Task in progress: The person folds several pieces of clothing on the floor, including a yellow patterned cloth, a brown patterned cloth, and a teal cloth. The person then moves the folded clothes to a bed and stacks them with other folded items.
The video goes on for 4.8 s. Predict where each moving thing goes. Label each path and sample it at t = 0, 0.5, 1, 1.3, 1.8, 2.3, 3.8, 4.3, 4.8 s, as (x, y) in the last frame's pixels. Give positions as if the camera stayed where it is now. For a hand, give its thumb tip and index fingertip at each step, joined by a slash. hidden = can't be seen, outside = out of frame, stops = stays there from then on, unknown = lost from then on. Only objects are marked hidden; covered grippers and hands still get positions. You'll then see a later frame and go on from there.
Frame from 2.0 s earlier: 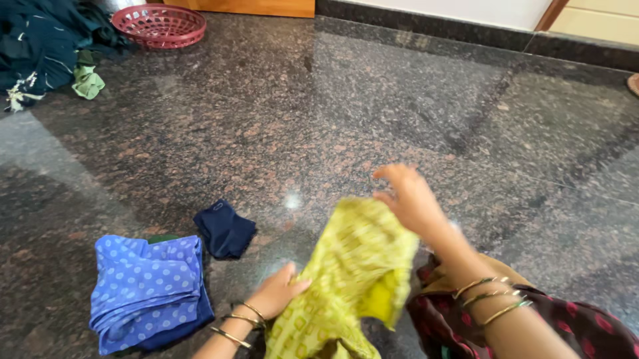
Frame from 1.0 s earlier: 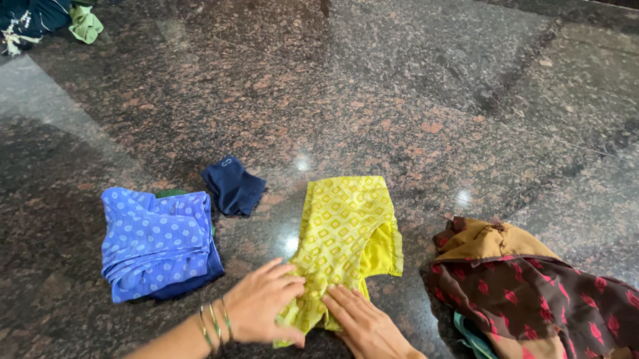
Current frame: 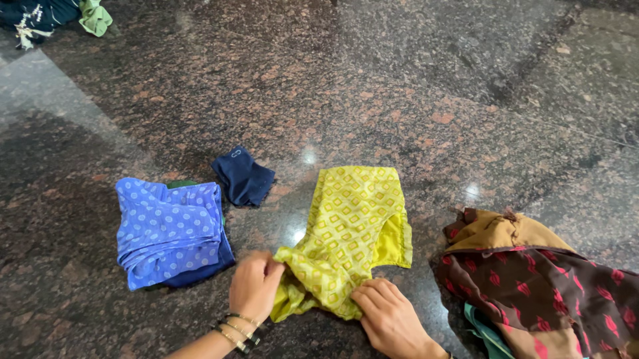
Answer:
yellow patterned blouse: (347, 242) (350, 241) (350, 242) (353, 239) (352, 236) (352, 234) (347, 240) (353, 259) (367, 254)
left hand: (277, 267)/(267, 275) (297, 272)/(297, 264) (296, 293)/(279, 279) (298, 279)/(298, 272) (295, 270)/(289, 261) (297, 260)/(290, 264) (300, 241)/(308, 250) (307, 249)/(336, 249) (335, 241)/(322, 237)
right hand: (367, 316)/(355, 294) (375, 314)/(361, 298) (376, 312)/(362, 295) (376, 311)/(362, 293) (377, 310)/(363, 291) (378, 308)/(363, 290) (358, 324)/(352, 283) (384, 301)/(380, 293) (387, 305)/(377, 300)

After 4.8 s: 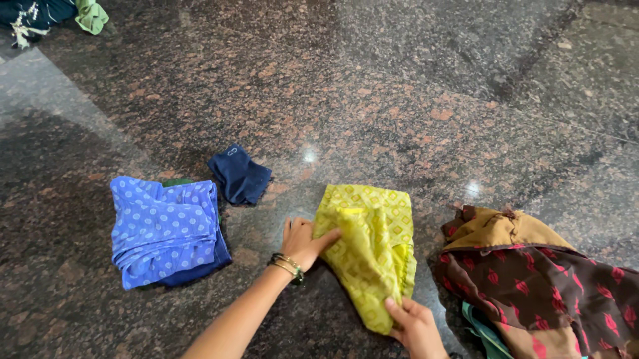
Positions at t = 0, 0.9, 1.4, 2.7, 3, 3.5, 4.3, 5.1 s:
yellow patterned blouse: (371, 249) (373, 239) (359, 253) (163, 236) (150, 226) (171, 195) (153, 210) (153, 210)
brown blouse with red pattern: (536, 284) (536, 284) (536, 284) (536, 284) (536, 284) (536, 284) (537, 235) hidden
teal cloth: (486, 334) (486, 334) (486, 334) hidden hidden hidden (475, 314) (598, 267)
left hand: (339, 236)/(326, 231) (361, 290)/(357, 261) (331, 238)/(332, 233) (170, 225)/(131, 208) (188, 226)/(182, 201) (217, 233)/(197, 175) (432, 218)/(426, 196) unknown
right hand: (391, 300)/(381, 296) (404, 271)/(392, 256) (350, 263)/(341, 225) (212, 235)/(215, 207) (220, 216)/(206, 188) (240, 226)/(213, 196) (463, 253)/(479, 228) outside/(633, 2)

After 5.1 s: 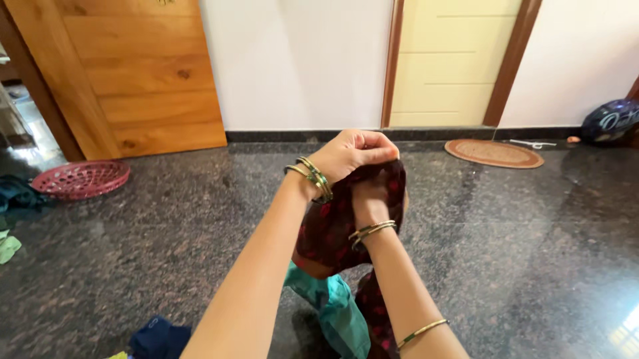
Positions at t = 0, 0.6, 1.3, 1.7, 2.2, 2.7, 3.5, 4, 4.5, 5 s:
brown blouse with red pattern: (349, 219) (328, 230) (324, 249) (336, 245) (357, 284) (357, 280) (364, 275) (370, 266) (331, 248) (390, 245)
teal cloth: (334, 309) (288, 345) (323, 342) (328, 333) (316, 330) (333, 352) outside stops
left hand: (389, 160)/(391, 161) (321, 158)/(316, 159) (337, 185)/(338, 197) (358, 279)/(347, 283) (347, 242)/(351, 247) (337, 286)/(338, 279) (353, 225)/(345, 234) (321, 219)/(323, 226) (346, 191)/(346, 167) (385, 297)/(412, 294)
right hand: (358, 189)/(355, 184) (330, 174)/(326, 169) (357, 243)/(346, 249) (362, 238)/(351, 232) (369, 246)/(362, 241) (386, 227)/(377, 228) (419, 209)/(415, 213) (467, 222)/(483, 218) (385, 240)/(387, 226) (408, 222)/(385, 214)

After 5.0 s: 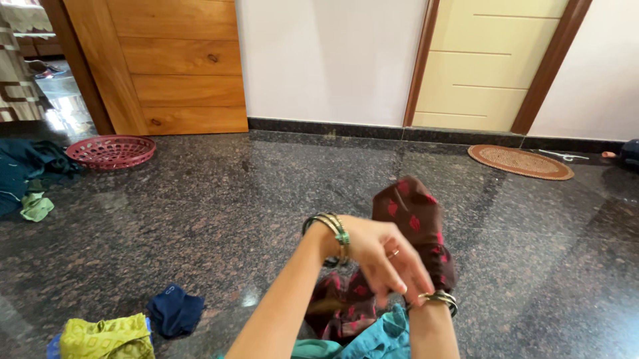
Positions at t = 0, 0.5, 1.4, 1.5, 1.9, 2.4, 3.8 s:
brown blouse with red pattern: (404, 239) (391, 254) (381, 251) (384, 252) (397, 230) (430, 226) (371, 276)
left hand: (397, 287)/(423, 286) (379, 173)/(380, 181) (383, 213)/(376, 227) (381, 233)/(377, 228) (385, 207)/(378, 199) (358, 285)/(352, 261) (365, 214)/(348, 222)
right hand: (422, 222)/(400, 213) (434, 214)/(406, 201) (441, 199)/(399, 190) (439, 200)/(400, 194) (438, 190)/(402, 194) (545, 178)/(495, 145) (406, 234)/(390, 230)

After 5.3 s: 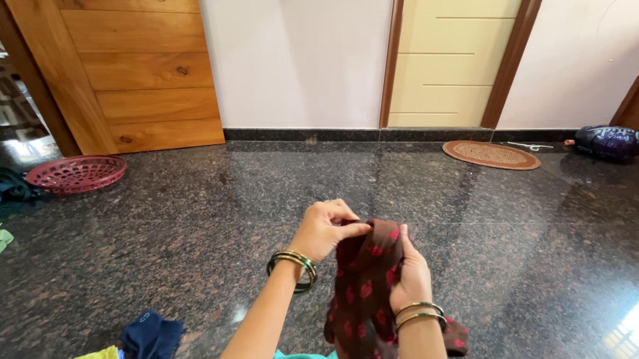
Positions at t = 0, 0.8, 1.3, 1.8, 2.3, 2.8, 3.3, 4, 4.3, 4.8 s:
brown blouse with red pattern: (366, 284) (373, 269) (383, 264) (355, 260) (336, 276) (338, 296) (332, 300) (271, 314) (262, 317) (330, 339)
left hand: (367, 229)/(360, 226) (343, 230)/(340, 191) (348, 230)/(357, 276) (322, 201)/(304, 213) (301, 221)/(301, 216) (345, 264)/(351, 252) (343, 267)/(347, 258) (219, 251)/(227, 257) (185, 240)/(192, 241) (319, 312)/(319, 305)
right hand: (405, 226)/(382, 224) (427, 234)/(403, 225) (440, 236)/(409, 223) (416, 239)/(404, 235) (360, 260)/(371, 236) (347, 271)/(352, 252) (347, 261)/(353, 259) (379, 327)/(378, 314) (404, 301)/(406, 297) (359, 262)/(348, 272)

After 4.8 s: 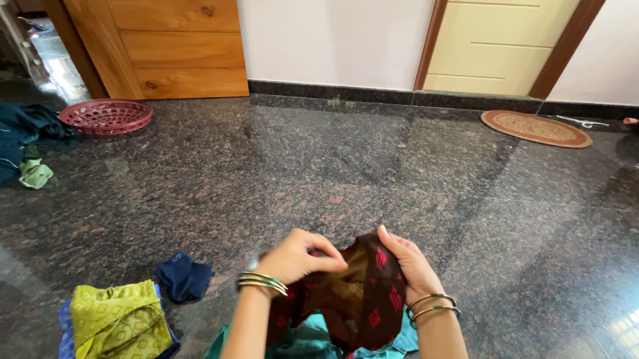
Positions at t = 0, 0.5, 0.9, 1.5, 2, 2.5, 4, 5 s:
brown blouse with red pattern: (349, 294) (341, 282) (348, 260) (383, 262) (373, 268) (348, 265) (360, 275) (358, 289)
left hand: (341, 268)/(341, 262) (332, 224)/(335, 222) (359, 225)/(364, 225) (379, 177)/(380, 178) (345, 211)/(338, 204) (281, 178)/(269, 180) (352, 222)/(351, 219) (367, 277)/(362, 251)
right hand: (383, 226)/(371, 234) (384, 284)/(378, 223) (393, 226)/(392, 210) (395, 180)/(396, 171) (414, 192)/(412, 191) (410, 202)/(411, 200) (386, 197)/(398, 196) (390, 213)/(403, 208)

